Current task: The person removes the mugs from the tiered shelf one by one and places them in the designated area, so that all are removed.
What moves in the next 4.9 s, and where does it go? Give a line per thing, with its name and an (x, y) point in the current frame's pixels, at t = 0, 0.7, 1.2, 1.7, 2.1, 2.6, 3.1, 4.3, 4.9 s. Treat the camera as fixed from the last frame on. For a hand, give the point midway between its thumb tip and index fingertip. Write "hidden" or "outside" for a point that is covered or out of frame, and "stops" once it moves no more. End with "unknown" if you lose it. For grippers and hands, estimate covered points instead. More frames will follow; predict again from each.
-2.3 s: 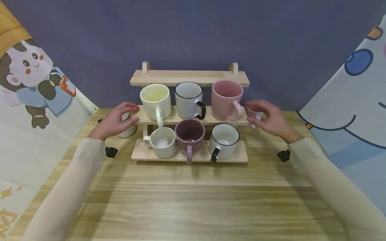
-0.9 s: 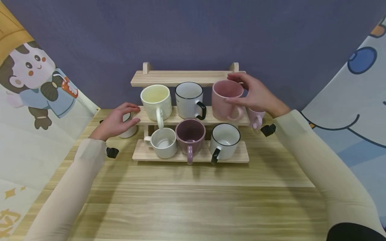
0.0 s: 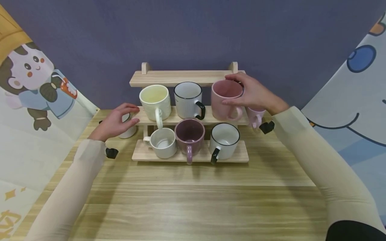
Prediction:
large pink mug: (227, 99) (228, 100) (239, 97) (257, 101) (267, 107) (277, 115) (270, 129) (262, 133) (263, 131)
right hand: (227, 88) (228, 89) (239, 86) (259, 91) (269, 97) (279, 107) (271, 122) (263, 125) (264, 124)

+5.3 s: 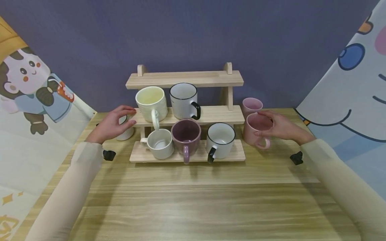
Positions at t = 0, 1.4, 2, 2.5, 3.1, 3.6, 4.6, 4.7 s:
large pink mug: (258, 129) (252, 135) stops
right hand: (260, 123) (256, 117) (249, 115) (242, 110) (223, 101) (208, 98) (186, 90) (184, 90)

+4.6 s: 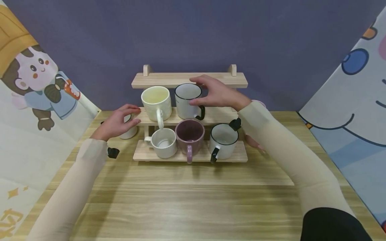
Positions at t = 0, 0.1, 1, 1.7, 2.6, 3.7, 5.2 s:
white mug with black rim and handle: (189, 101) (189, 101) (188, 101) (191, 99) (221, 91) (260, 119) (265, 156)
right hand: (191, 90) (189, 90) (184, 94) (187, 92) (219, 82) (259, 113) (264, 152)

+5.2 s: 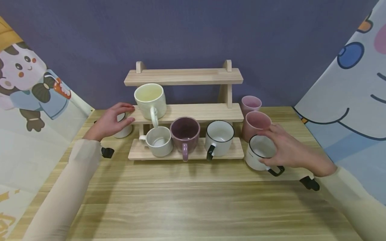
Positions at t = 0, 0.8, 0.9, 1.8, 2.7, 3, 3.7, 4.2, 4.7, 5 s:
left hand: (134, 115) (134, 115) (134, 115) (134, 115) (134, 115) (134, 115) (135, 109) (143, 96) (151, 92) (152, 93)
right hand: (261, 149) (266, 147) (266, 147) (264, 140) (240, 114) stops

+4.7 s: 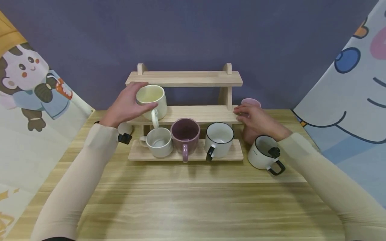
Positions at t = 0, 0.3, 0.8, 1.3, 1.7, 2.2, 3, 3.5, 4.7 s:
pale yellow mug: (152, 102) (152, 102) (152, 103) (150, 101) (139, 102) (123, 106) (103, 126) (108, 139) (111, 141)
left hand: (152, 93) (154, 94) (154, 94) (151, 94) (139, 94) (123, 97) (102, 121) (107, 135) (109, 140)

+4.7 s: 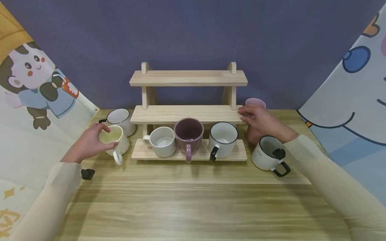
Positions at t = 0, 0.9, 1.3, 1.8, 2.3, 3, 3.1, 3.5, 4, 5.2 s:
pale yellow mug: (115, 140) (118, 134) (121, 131) stops
left hand: (112, 139) (116, 132) (118, 128) (118, 125) (115, 120) (126, 120) (129, 122) (143, 127) (155, 135) (165, 141)

